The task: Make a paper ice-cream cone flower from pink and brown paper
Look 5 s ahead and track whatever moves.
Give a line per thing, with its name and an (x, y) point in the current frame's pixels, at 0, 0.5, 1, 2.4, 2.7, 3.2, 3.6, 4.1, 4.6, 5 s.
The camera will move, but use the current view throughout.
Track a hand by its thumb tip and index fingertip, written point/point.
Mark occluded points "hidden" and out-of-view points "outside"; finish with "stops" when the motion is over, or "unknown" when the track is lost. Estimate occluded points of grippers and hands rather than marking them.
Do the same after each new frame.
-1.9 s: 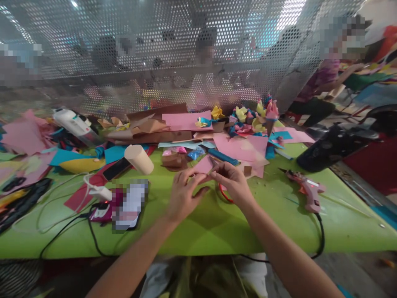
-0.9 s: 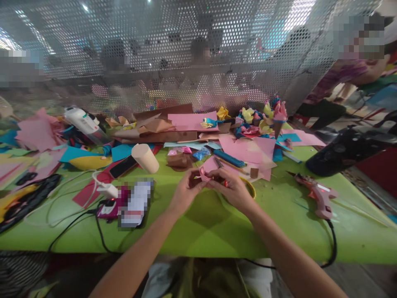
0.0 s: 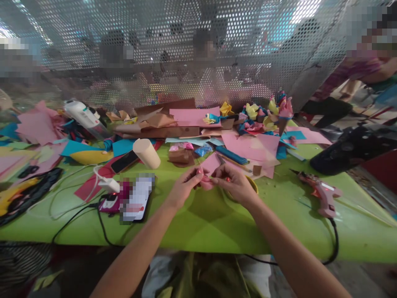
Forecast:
folded pink paper swirl: (206, 181) (202, 173) (205, 173) (202, 174) (205, 174) (204, 176) (205, 180) (205, 181) (205, 182) (185, 170)
left hand: (204, 173)/(208, 173) (202, 172)/(206, 169) (201, 170)/(206, 172) (201, 169)/(203, 170) (202, 170)/(204, 171) (201, 170)/(204, 170) (203, 172)/(206, 173) (202, 172)/(205, 174) (200, 171)/(203, 173) (182, 162)/(186, 163)
right hand: (210, 178)/(216, 178) (207, 181)/(205, 184) (209, 178)/(209, 173) (208, 179)/(205, 177) (206, 181)/(208, 185) (209, 178)/(211, 180) (211, 176)/(207, 177) (209, 182)/(216, 184) (209, 183)/(214, 182) (219, 172)/(217, 167)

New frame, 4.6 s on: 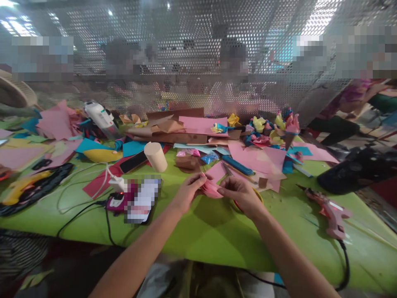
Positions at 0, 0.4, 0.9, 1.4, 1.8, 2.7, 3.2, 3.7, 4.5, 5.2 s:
folded pink paper swirl: (211, 189) (192, 175) (212, 189) stops
brown paper cone: (187, 164) (189, 165) (191, 165) (193, 166) (197, 169) (198, 178) stops
beige tissue roll: (156, 157) (156, 157) (156, 157) (156, 157) (156, 157) (168, 151) (211, 194) (191, 197) (180, 162) (163, 153)
beige tissue sheet: hidden hidden hidden hidden hidden hidden hidden (250, 184) (215, 209) (237, 174)
left hand: (208, 178)/(210, 179) (191, 167)/(194, 168) (195, 170)/(198, 159) (188, 171)/(194, 162) (202, 175)/(201, 163) (173, 145)/(158, 136) (204, 175)/(213, 173) (188, 189)/(195, 188) (185, 168)/(170, 153) (171, 154)/(153, 141)
right hand: (216, 190)/(220, 190) (226, 180)/(224, 175) (227, 177)/(225, 174) (228, 177)/(226, 173) (228, 177)/(226, 172) (230, 177)/(227, 167) (225, 184)/(226, 186) (293, 159)/(279, 161) (224, 217)/(231, 228) (243, 173)/(243, 173)

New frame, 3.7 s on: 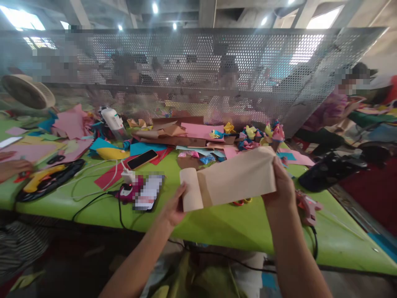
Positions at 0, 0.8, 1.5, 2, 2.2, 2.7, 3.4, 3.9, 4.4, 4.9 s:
beige tissue roll: (191, 190) (183, 159) (168, 153) stops
beige tissue sheet: (239, 177) (211, 199) (229, 169) (228, 160) (223, 178) (230, 161) (204, 163) (211, 166) (210, 164) (213, 163)
left hand: (189, 181)/(195, 182) (187, 163)/(175, 151) (174, 154)/(159, 142) (221, 178)/(215, 157) (224, 179)/(227, 171) (224, 187)/(222, 193) (201, 159)/(199, 154) (204, 163)/(205, 162) (206, 166)/(206, 158) (211, 163)/(212, 164)
right hand: (270, 156)/(262, 159) (218, 205)/(224, 214) (233, 169)/(234, 169) (230, 164)/(231, 167) (227, 166)/(229, 166) (231, 151)/(229, 160) (212, 162)/(210, 160) (221, 163)/(221, 161) (217, 164)/(219, 159) (211, 169)/(216, 167)

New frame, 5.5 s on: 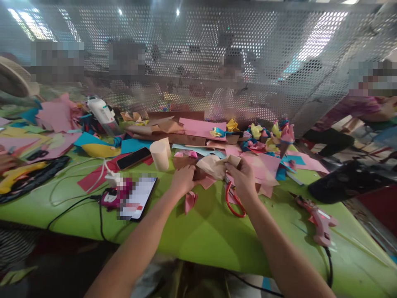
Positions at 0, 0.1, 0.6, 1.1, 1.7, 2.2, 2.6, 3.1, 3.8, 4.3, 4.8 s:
brown paper cone: (198, 175) (198, 173) (210, 169) (205, 172) (203, 171) (204, 171) (206, 174) (205, 173) (206, 175) (206, 176) (191, 162)
beige tissue sheet: (216, 166) (215, 166) (214, 162) (209, 164) (208, 163) (206, 163) (207, 163) (208, 163) (209, 162) (209, 163) (209, 165)
left hand: (200, 182)/(195, 174) (199, 179)/(197, 171) (211, 177)/(209, 165) (211, 183)/(210, 171) (212, 178)/(209, 168) (214, 183)/(212, 172) (210, 186)/(212, 173) (213, 186)/(213, 175) (209, 186)/(208, 173) (213, 187)/(210, 176) (200, 166)/(196, 163)
right hand: (226, 164)/(228, 162) (227, 163)/(229, 162) (224, 167)/(223, 165) (207, 177)/(202, 175) (207, 178)/(204, 169) (205, 180)/(203, 174) (202, 183)/(202, 181) (201, 185)/(200, 182) (202, 187)/(203, 185) (201, 187)/(202, 187) (216, 173)/(215, 168)

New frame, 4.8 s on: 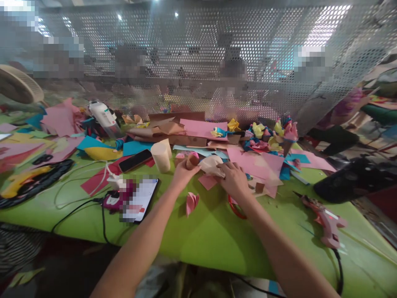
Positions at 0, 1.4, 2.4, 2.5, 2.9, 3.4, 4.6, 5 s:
brown paper cone: (192, 162) (205, 172) (205, 177) (205, 177) (207, 181) (203, 174) stops
beige tissue sheet: (211, 166) (226, 168) (203, 179) (203, 179) (204, 181) (200, 175) stops
left hand: (202, 167)/(197, 164) (213, 180)/(210, 175) (216, 192)/(209, 185) (216, 192)/(208, 185) (215, 192)/(209, 187) (216, 186)/(207, 179) (215, 188)/(209, 179) (216, 191)/(210, 185)
right hand: (218, 174)/(216, 169) (232, 166)/(233, 169) (204, 186)/(202, 185) (206, 184)/(202, 184) (211, 180)/(208, 189) (209, 180)/(204, 177) (206, 183)/(202, 176) (204, 186)/(200, 181)

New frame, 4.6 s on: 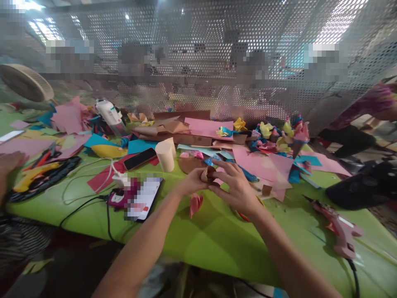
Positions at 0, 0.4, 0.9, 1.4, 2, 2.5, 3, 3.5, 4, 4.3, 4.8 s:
right hand: (211, 184)/(207, 177) (209, 187)/(205, 181) (213, 186)/(209, 184) (212, 185)/(208, 178) (210, 186)/(207, 183) (219, 174)/(218, 177) (215, 177)/(215, 181) (210, 186)/(210, 181) (209, 188)/(205, 186) (207, 191)/(203, 184) (210, 188)/(206, 181)

